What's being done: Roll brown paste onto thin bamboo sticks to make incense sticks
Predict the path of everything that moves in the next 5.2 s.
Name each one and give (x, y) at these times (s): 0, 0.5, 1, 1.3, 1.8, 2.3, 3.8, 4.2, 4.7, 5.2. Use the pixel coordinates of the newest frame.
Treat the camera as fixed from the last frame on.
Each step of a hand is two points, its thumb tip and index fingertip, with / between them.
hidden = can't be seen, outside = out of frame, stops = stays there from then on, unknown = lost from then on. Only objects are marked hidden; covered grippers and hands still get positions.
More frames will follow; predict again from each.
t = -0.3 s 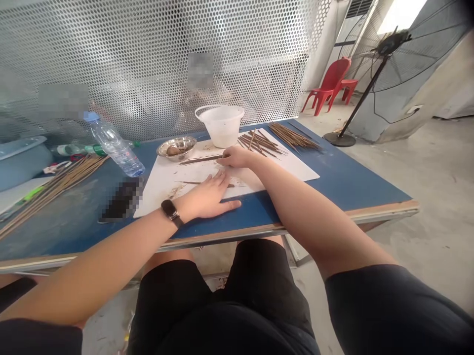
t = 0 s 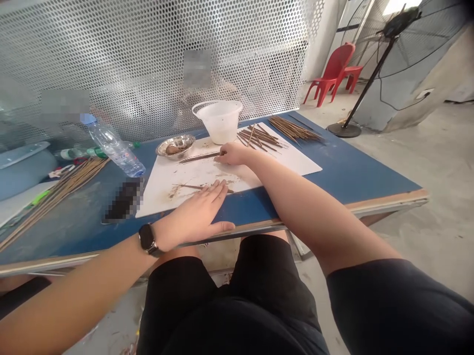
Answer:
thin bamboo stick coated in brown paste: (206, 188) (206, 182) (211, 185) (214, 181) (213, 181) (214, 178) (197, 178) stops
left hand: (237, 225)/(226, 187) (248, 200)/(234, 171) (248, 209)/(235, 178) (230, 178)/(226, 167) (185, 185)/(182, 186) (180, 182)/(179, 183) (172, 179)/(170, 181) stops
right hand: (216, 160)/(223, 162) (220, 155)/(225, 157) (219, 156)/(224, 158) (222, 153)/(227, 156) (226, 156)/(231, 159) (244, 181)/(250, 176) (160, 200)/(177, 178) (160, 196)/(179, 174) (161, 199)/(181, 177) (162, 200)/(182, 178)

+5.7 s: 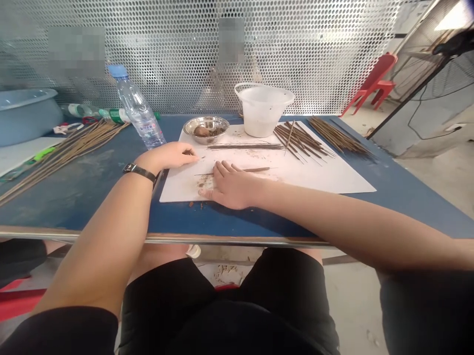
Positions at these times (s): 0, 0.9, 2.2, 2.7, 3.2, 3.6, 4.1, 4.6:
right hand: (195, 192)/(211, 169) (200, 177)/(218, 156) (199, 177)/(218, 158) (203, 183)/(219, 165) (208, 204)/(225, 174) (210, 179)/(226, 160) (213, 179)/(231, 162) (213, 197)/(230, 169)

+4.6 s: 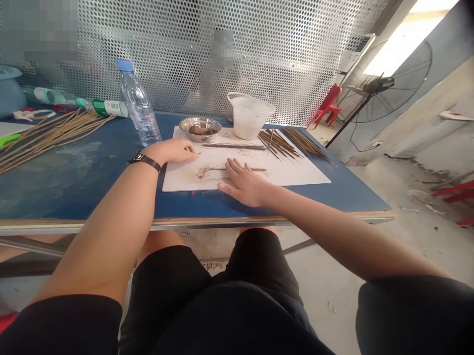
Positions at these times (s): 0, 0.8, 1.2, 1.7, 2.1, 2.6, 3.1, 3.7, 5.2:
thin bamboo stick coated in brown paste: (234, 170) (235, 172) (236, 162) (238, 169) (237, 163) (243, 170) (242, 171) (239, 158) (242, 160)
right hand: (216, 186)/(225, 165) (220, 191)/(225, 171) (216, 166)/(225, 155) (220, 184)/(228, 166) (216, 166)/(225, 152) (216, 180)/(231, 162) (214, 172)/(227, 156) (213, 156)/(228, 147) (220, 160)/(232, 148)

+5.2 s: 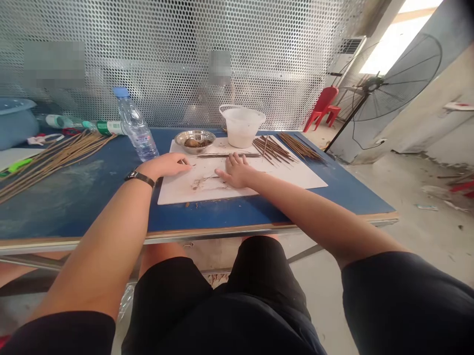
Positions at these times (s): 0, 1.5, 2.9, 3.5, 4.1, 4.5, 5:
thin bamboo stick coated in brown paste: (237, 168) (240, 178) (244, 184) (247, 181) (245, 175) (250, 180) (249, 177)
right hand: (214, 170)/(227, 157) (221, 175)/(232, 163) (229, 207)/(236, 181) (229, 201)/(233, 178) (226, 179)/(235, 165) (232, 195)/(241, 175) (231, 190)/(239, 170)

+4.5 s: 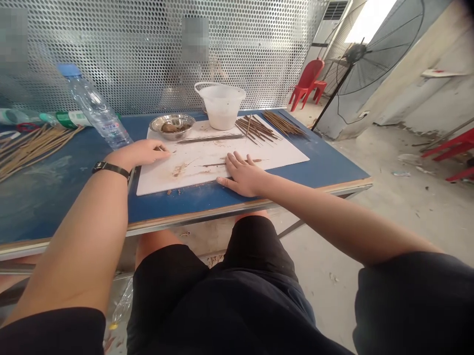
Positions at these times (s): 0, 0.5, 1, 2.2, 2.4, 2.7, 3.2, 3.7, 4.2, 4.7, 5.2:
thin bamboo stick coated in brown paste: (233, 163) (232, 160) (233, 162) (199, 171) (198, 165) (199, 166) (199, 166) (202, 171) (204, 164) (206, 166) (207, 169)
right hand: (214, 179)/(224, 159) (214, 175)/(222, 154) (268, 158)/(266, 159) (176, 202)/(188, 172) (174, 177)/(189, 158) (179, 180)/(189, 160) (178, 176)/(191, 158) (189, 195)/(197, 171) (186, 172)/(198, 154) (189, 178)/(201, 159) (195, 185)/(206, 163)

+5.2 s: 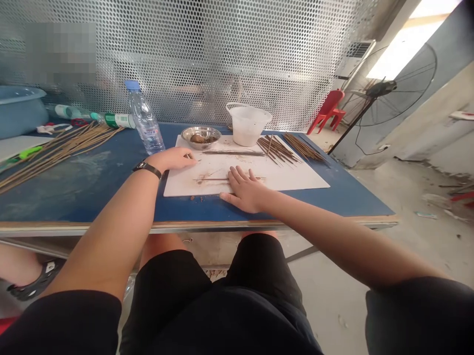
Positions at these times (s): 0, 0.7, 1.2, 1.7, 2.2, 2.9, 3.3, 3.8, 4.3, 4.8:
thin bamboo stick coated in brown paste: (228, 179) (229, 175) (227, 173) (229, 173) (228, 166) (228, 167) (231, 173) (230, 167) (230, 169) (233, 174)
right hand: (217, 193)/(227, 173) (217, 179)/(228, 165) (217, 171)/(231, 160) (219, 185)/(230, 170) (217, 170)/(230, 157) (217, 168)/(228, 157) (214, 188)/(226, 169) (208, 175)/(220, 161) (210, 176)/(220, 164) (216, 194)/(225, 174)

